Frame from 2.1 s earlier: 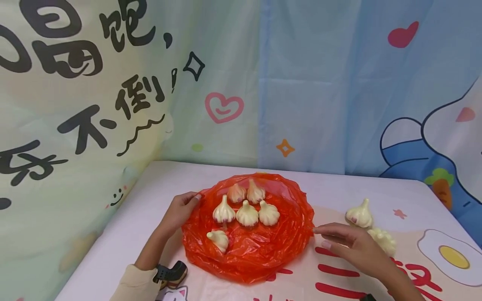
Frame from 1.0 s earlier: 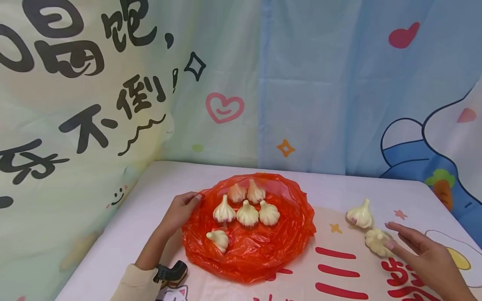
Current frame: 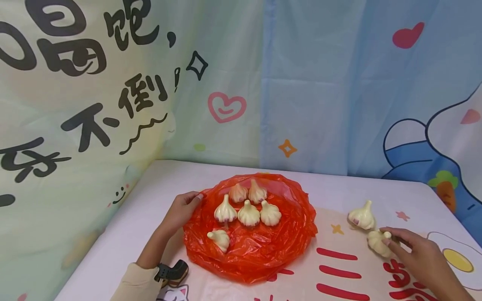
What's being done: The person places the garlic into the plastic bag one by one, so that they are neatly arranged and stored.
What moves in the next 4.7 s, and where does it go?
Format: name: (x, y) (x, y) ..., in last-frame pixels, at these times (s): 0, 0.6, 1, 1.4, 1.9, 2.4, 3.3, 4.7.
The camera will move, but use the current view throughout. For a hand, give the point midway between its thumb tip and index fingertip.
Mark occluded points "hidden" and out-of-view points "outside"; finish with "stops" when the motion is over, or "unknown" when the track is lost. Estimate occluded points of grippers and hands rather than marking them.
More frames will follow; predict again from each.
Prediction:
white garlic bulb: (380, 242) (380, 239) (370, 234) (356, 229) (342, 222) (324, 219) (296, 214) (248, 220)
right hand: (385, 234) (389, 228) (380, 220) (366, 214) (352, 208) (334, 205) (304, 198) (255, 208)

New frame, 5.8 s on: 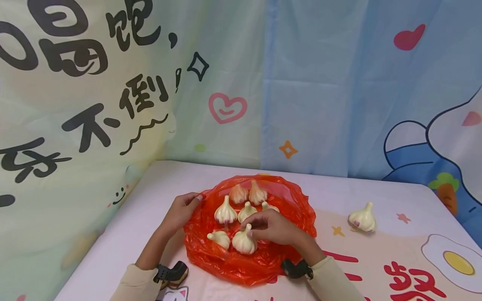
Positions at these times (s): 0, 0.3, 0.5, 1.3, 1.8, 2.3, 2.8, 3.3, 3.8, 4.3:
white garlic bulb: (363, 219) (363, 219) (363, 219) (363, 219) (363, 219) (363, 219) (363, 219) (363, 219) (363, 219) (359, 209)
right hand: (250, 227) (251, 223) (255, 218) (295, 196) (336, 180) (367, 181) (375, 185) (369, 196) (367, 199) (364, 190)

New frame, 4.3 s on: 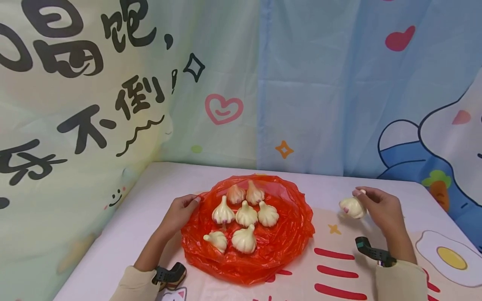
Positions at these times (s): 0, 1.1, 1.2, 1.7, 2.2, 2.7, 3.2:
white garlic bulb: (353, 207) (327, 198) (323, 198) (305, 204) (282, 219) (272, 233) (271, 235)
right hand: (359, 188) (331, 179) (327, 180) (309, 187) (285, 204) (273, 219) (272, 222)

